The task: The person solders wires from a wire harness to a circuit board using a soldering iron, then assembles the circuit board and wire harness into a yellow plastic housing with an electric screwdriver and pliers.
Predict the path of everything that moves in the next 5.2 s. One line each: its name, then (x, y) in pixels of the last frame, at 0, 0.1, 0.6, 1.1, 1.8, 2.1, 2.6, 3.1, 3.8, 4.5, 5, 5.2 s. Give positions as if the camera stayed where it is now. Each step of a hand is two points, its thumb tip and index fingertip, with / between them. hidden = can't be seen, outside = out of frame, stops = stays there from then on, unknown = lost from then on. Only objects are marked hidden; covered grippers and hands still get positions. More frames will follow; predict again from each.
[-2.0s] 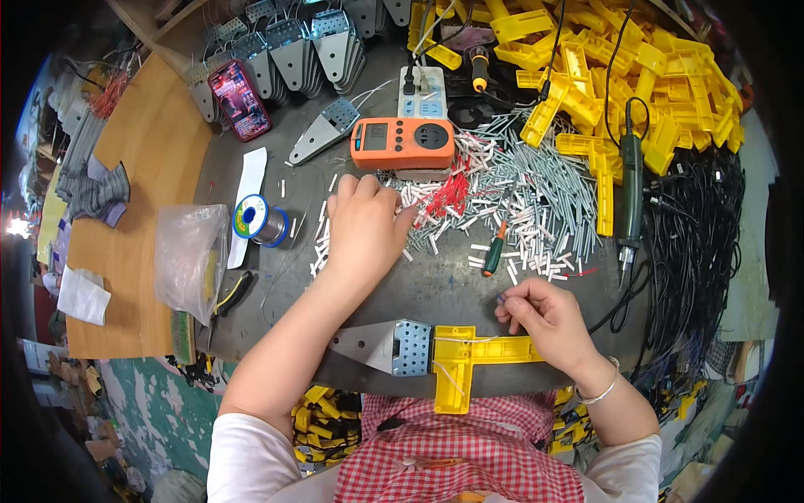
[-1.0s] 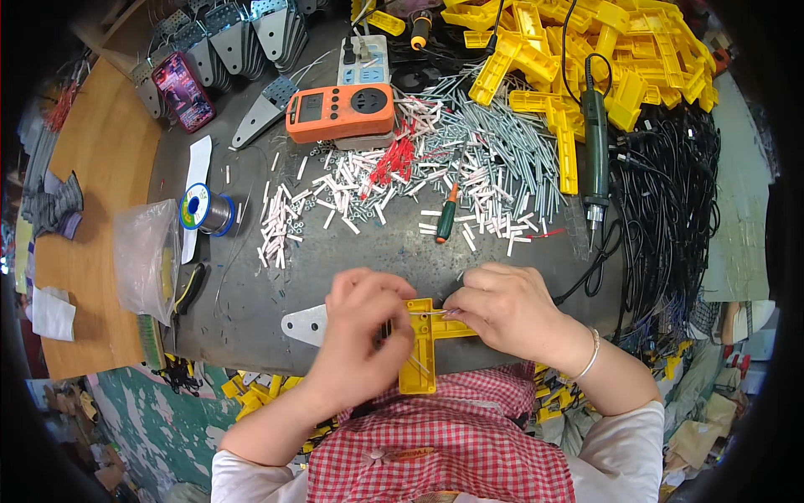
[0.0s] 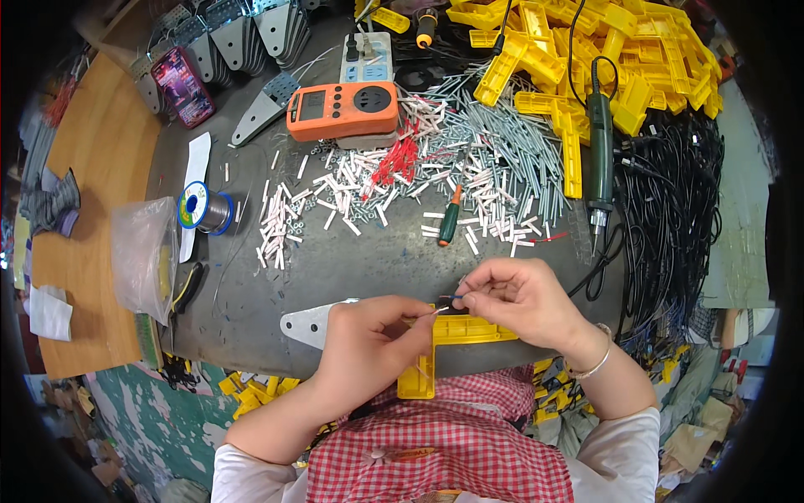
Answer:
black power cord: (580, 285) (578, 286) (571, 289) (568, 291) (580, 289) (573, 295) (569, 300) (565, 298) (574, 291) (561, 301) stops
left hand: (429, 327)/(428, 318) (427, 323)/(426, 315) (432, 318)/(430, 310) (431, 317)/(428, 308) (427, 321)/(428, 312) (426, 322)/(427, 309) (400, 362)/(416, 346) (398, 377)/(402, 372) (408, 375)/(425, 364) (423, 358)/(427, 345) (432, 352)/(430, 334) (430, 353)/(429, 341)
right hand: (465, 299)/(460, 300) (458, 307)/(455, 303) (450, 318)/(447, 302) (457, 325)/(452, 302) (448, 317)/(452, 318) (447, 316)/(448, 307) (445, 301)/(447, 296) (441, 308)/(443, 300) (472, 340)/(470, 327) (453, 346)/(457, 341) (454, 348)/(462, 344) (456, 354)/(462, 348)

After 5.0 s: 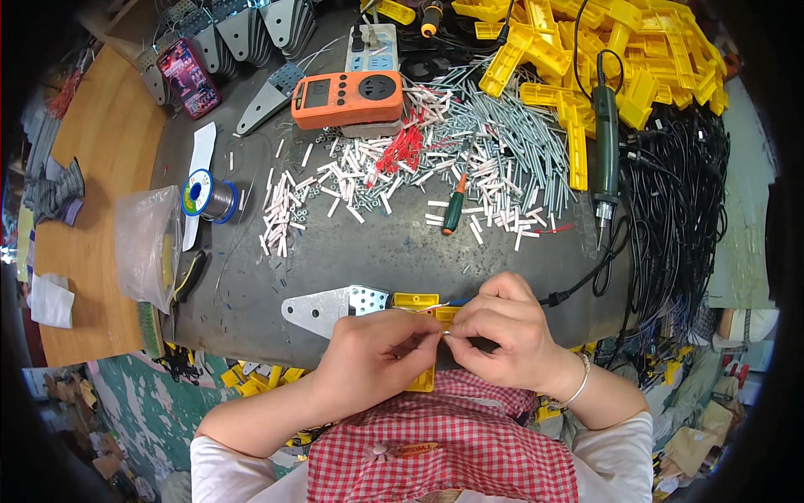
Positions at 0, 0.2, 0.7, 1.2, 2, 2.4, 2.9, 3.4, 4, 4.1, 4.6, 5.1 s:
black power cord: (567, 293) (565, 293) (567, 294) (566, 294) (549, 301) stops
black and yellow soldering iron: (431, 19) (431, 19) (431, 19) (431, 19) (425, 29) (478, 23) (484, 188) (476, 199) (478, 244) (478, 246) (471, 254) (534, 163)
strand of solder wire: (227, 259) (227, 259) (227, 259) (234, 261) (245, 263) (419, 331) (431, 331) (431, 334) (436, 359) (436, 360) (318, 328) (219, 287)
left hand: (434, 342)/(432, 324) (432, 344)/(431, 331) (433, 354)/(431, 342) (427, 360)/(439, 345) (252, 299)/(249, 285) (417, 341)/(423, 325) (416, 344)/(416, 335) (417, 349)/(426, 339) (419, 363)/(425, 358) (420, 364)/(426, 359) (278, 288)/(274, 287) (371, 354)/(382, 288)
right hand: (457, 339)/(465, 335) (459, 345)/(465, 339) (459, 343)/(464, 338) (462, 349)/(464, 336) (438, 43)/(426, 12) (454, 37)/(466, 24) (471, 149)/(470, 161) (462, 160)/(468, 162) (461, 211)/(467, 193) (461, 213)/(468, 195) (450, 227)/(458, 197) (534, 147)/(529, 123)

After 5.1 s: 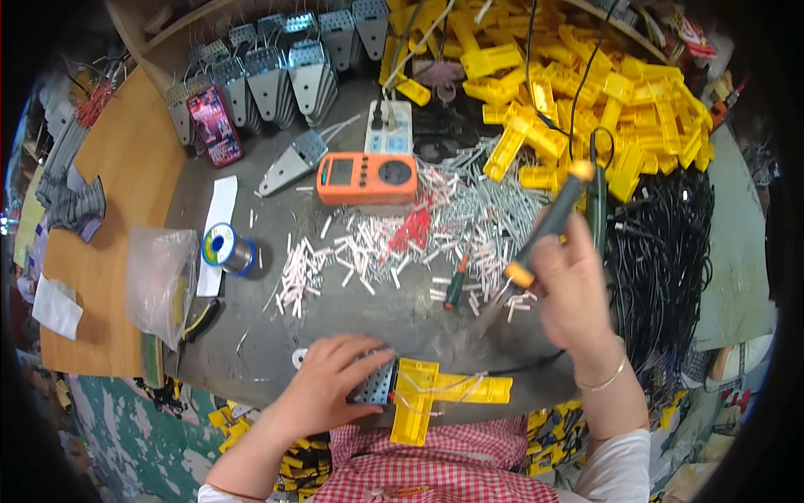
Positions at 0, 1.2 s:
black and yellow soldering iron: (530, 255) (449, 119)
small white insulating sleeve: (481, 373) (453, 377)
left hand: (374, 410)/(390, 353) (421, 386)/(423, 377)
right hand: (531, 239)/(528, 214) (446, 386)/(438, 347)

